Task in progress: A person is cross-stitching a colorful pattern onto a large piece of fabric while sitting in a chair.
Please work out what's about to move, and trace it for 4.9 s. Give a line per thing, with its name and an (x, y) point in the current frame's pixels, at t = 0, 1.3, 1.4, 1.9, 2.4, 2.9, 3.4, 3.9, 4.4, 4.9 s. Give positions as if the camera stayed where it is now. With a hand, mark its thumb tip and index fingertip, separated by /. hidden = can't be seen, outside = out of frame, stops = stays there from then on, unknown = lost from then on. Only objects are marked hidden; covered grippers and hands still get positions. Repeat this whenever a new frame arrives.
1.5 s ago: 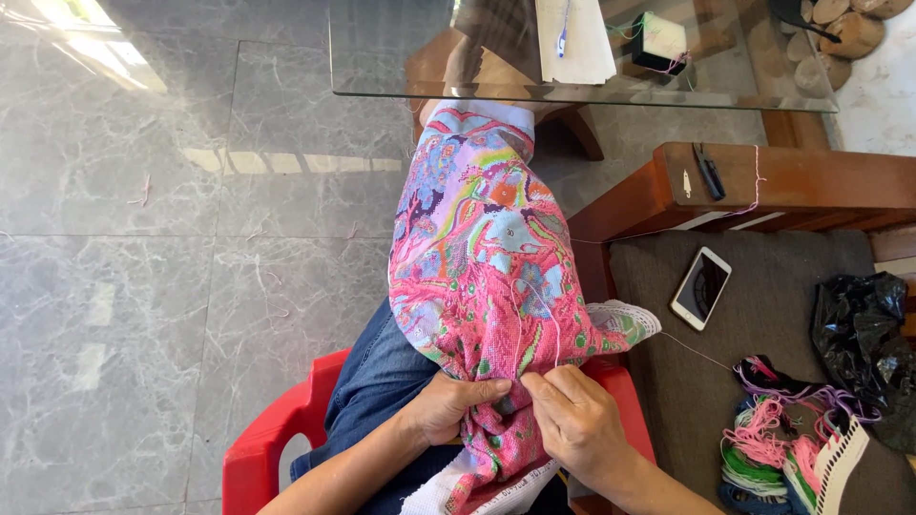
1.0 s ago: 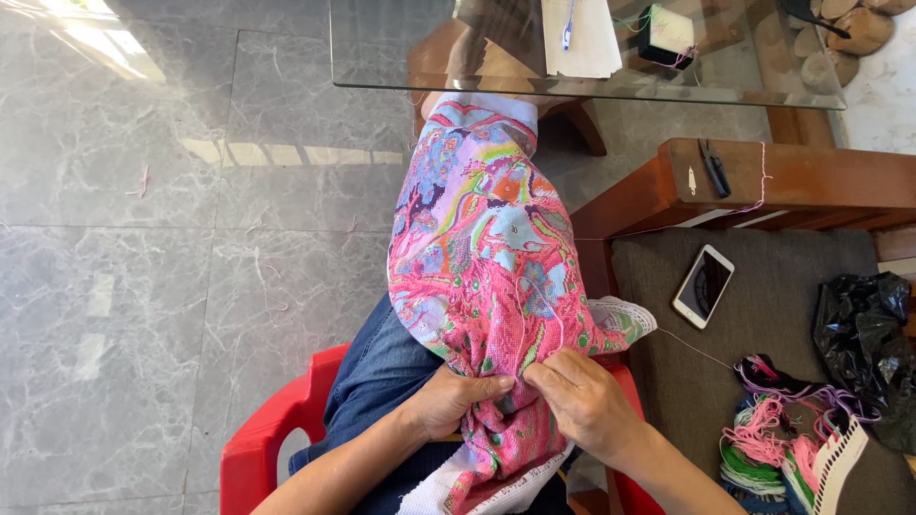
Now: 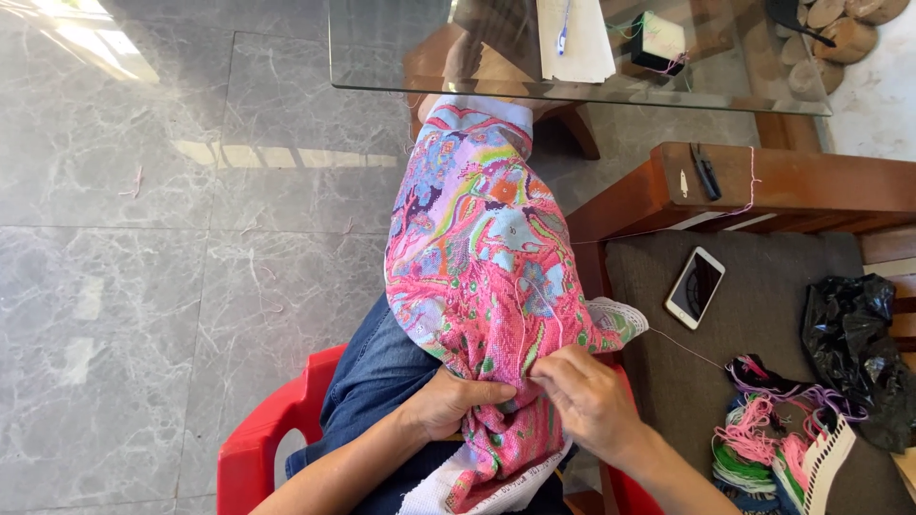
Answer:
colorful cross-stitch fabric: (484, 292) (491, 291) (490, 287) (483, 269) (477, 283) (490, 282) (489, 279) (470, 271) (471, 278) (491, 278)
needle with pink thread: (527, 375) (584, 458) (610, 478) (570, 289) (592, 323) (577, 297) (554, 235) (529, 226) (500, 216) (702, 300)
left hand: (514, 393)/(518, 366) (462, 354)/(491, 326) (462, 339)/(492, 319) (493, 303)/(498, 267) (473, 323)/(443, 283) (511, 335)/(514, 324) (497, 344)/(499, 321) (497, 348)/(499, 322) (494, 343)/(497, 328) (511, 366)/(516, 345)
right hand: (533, 377)/(537, 377) outside/(720, 495) (660, 438)/(640, 403) (590, 282)/(581, 280) (611, 304)/(594, 290) (584, 303)/(577, 280) (547, 199)/(545, 202) (488, 171)/(493, 186) (470, 167)/(461, 154) (749, 279)/(771, 273)

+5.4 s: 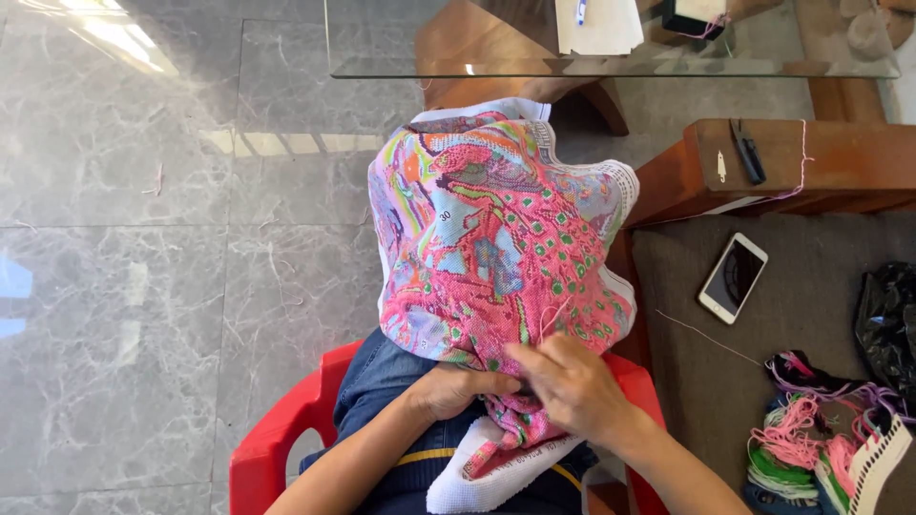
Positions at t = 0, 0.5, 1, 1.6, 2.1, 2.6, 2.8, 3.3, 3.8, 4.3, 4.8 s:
needle with pink thread: (541, 336) (550, 355) (547, 345) (539, 352) (537, 350) (537, 351) (536, 349) (524, 350) stops
left hand: (520, 384)/(530, 354) (516, 376)/(522, 370) (514, 388)/(529, 355) (510, 380)/(527, 358) (503, 376)/(522, 353) (513, 358)/(527, 357) (513, 367)/(528, 352) (508, 359)/(525, 342) (509, 361)/(524, 340) (514, 362)/(528, 355) (509, 355)/(523, 348)
right hand: (530, 370)/(505, 349) (549, 385)/(549, 371) (549, 357)/(543, 350) (541, 359)/(538, 352) (542, 359)/(538, 351) (543, 361)/(537, 352) (544, 361)/(540, 350) (541, 357)/(528, 346) stops

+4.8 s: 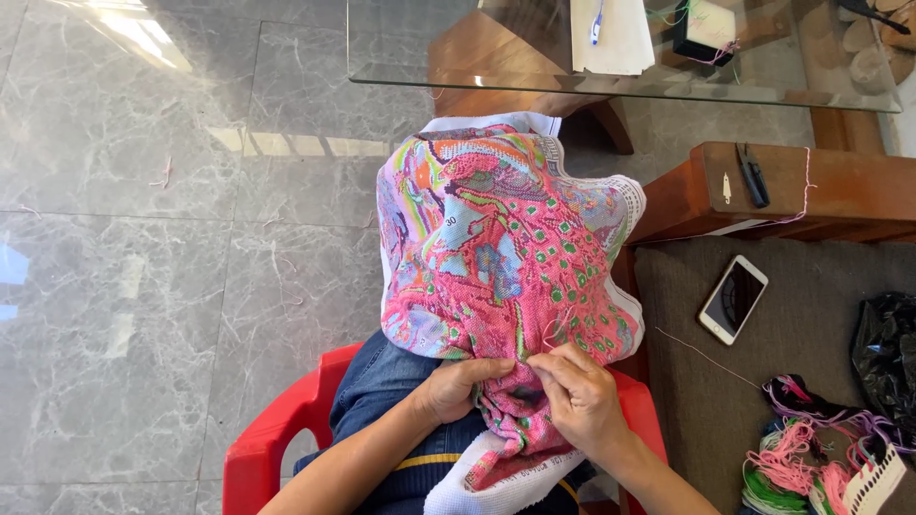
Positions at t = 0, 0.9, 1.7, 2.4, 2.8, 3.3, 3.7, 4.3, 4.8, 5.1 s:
needle with pink thread: (525, 359) (528, 363) (528, 370) (526, 375) (529, 378) (529, 382) (529, 377) (515, 359) (542, 332) (704, 230)
left hand: (510, 365)/(524, 358) (513, 369)/(524, 347) (519, 370)/(533, 356) (517, 376)/(535, 362) (519, 379)/(535, 363) (522, 381)/(535, 361) (523, 388)/(536, 373) (515, 381)/(527, 368) (514, 381)/(527, 379) (515, 380)/(530, 393)
right hand: (539, 368)/(530, 358) (539, 367)/(534, 359) (536, 375)/(534, 376) (532, 381)/(530, 381) (537, 381)/(535, 385) (539, 384)/(539, 380) (533, 380)/(536, 383) (521, 362)/(519, 353) (551, 313)/(545, 314) (837, 182)/(831, 191)

